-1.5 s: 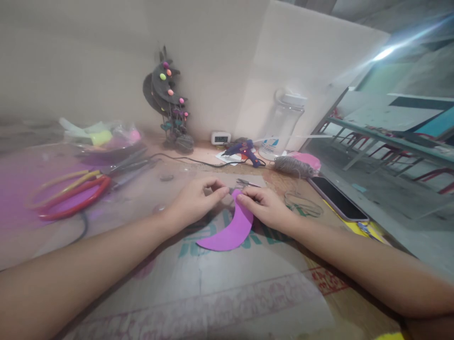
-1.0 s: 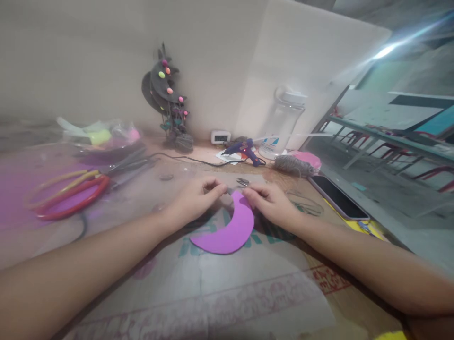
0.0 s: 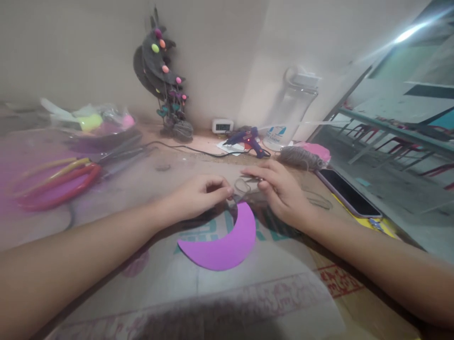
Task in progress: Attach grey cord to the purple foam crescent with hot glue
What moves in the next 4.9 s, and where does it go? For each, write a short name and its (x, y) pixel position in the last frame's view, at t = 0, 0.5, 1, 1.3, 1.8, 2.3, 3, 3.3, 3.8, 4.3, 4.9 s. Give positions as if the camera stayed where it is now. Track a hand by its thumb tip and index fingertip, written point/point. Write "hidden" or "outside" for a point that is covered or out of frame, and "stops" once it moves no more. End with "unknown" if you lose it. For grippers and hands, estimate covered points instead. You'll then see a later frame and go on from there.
purple foam crescent: (233, 249) (230, 251) (229, 253) (227, 257) (226, 257) (229, 254) (221, 256) (222, 255) (226, 255) (228, 257) (230, 257)
pink thread snips: (255, 179) (244, 193) stops
grey cord: (235, 196) (232, 201) stops
right hand: (261, 182)/(243, 173) (252, 194)/(241, 186) (251, 197)/(238, 187) (251, 196)/(238, 188) (248, 198)/(238, 190) stops

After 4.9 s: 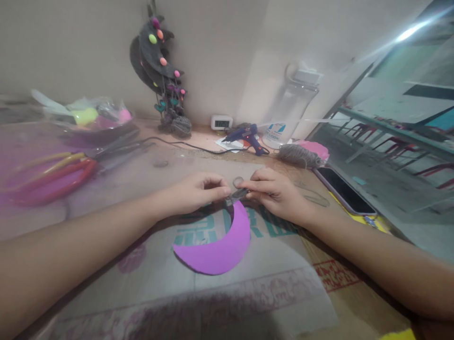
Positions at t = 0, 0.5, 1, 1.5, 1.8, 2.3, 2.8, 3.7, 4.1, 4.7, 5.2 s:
purple foam crescent: (228, 253) (229, 251) (221, 247) (225, 247) (225, 247) (221, 248) (220, 249) (222, 246) (219, 246) (222, 244) (223, 245)

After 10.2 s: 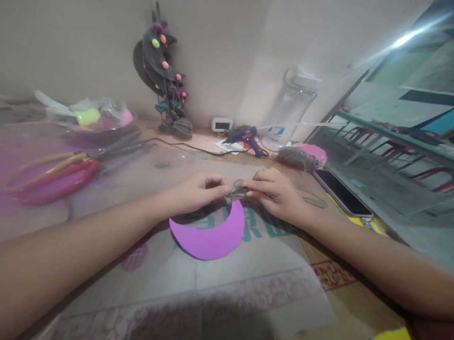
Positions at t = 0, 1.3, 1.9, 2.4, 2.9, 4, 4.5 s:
purple foam crescent: (221, 241) (224, 242) (220, 243) (225, 243) (229, 241) (226, 235) (227, 217)
pink thread snips: (241, 192) (244, 190) (241, 193) (243, 191) (243, 189) (255, 179) (261, 198)
grey cord: (228, 199) (229, 199) (228, 201) (229, 200) (231, 197) (231, 195) (230, 176)
left hand: (233, 189)/(227, 200) (234, 190)/(227, 199) (233, 191)/(225, 202) (233, 190)/(228, 201) (234, 189)/(228, 198) (233, 186)/(228, 195) (227, 170)/(221, 178)
right hand: (248, 193)/(238, 187) (250, 193)/(239, 184) (247, 196)/(237, 188) (250, 192)/(239, 184) (249, 191)/(239, 184) (252, 185)/(247, 173) (240, 201)/(247, 207)

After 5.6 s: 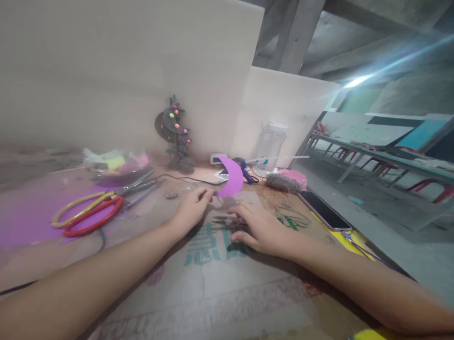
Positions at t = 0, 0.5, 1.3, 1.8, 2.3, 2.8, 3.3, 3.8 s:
purple foam crescent: (236, 177) (242, 179) (239, 188) stops
pink thread snips: (228, 222) (228, 232) stops
blue hot glue gun: (245, 169) (249, 169) (264, 161) (255, 203) (253, 206) stops
right hand: (231, 237)/(229, 216) (252, 179)/(254, 168) (256, 170)/(254, 172) (250, 212)/(251, 214) stops

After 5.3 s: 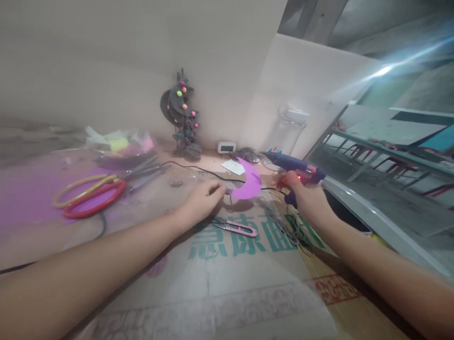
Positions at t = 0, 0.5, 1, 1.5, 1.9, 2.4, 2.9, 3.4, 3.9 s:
purple foam crescent: (253, 182) (258, 182) (258, 182) (256, 180) (250, 172) (249, 171) (250, 168) (255, 177) (252, 175)
blue hot glue gun: (297, 168) (258, 155) (250, 155) (250, 157) (254, 160) stops
right hand: (287, 171)/(278, 185) (251, 162)/(253, 162) (244, 166)/(248, 164) (256, 167)/(256, 159) (241, 207)/(237, 201) (236, 214)/(239, 199) (231, 211)/(225, 211) (247, 192)/(245, 195) (243, 196)/(244, 192)

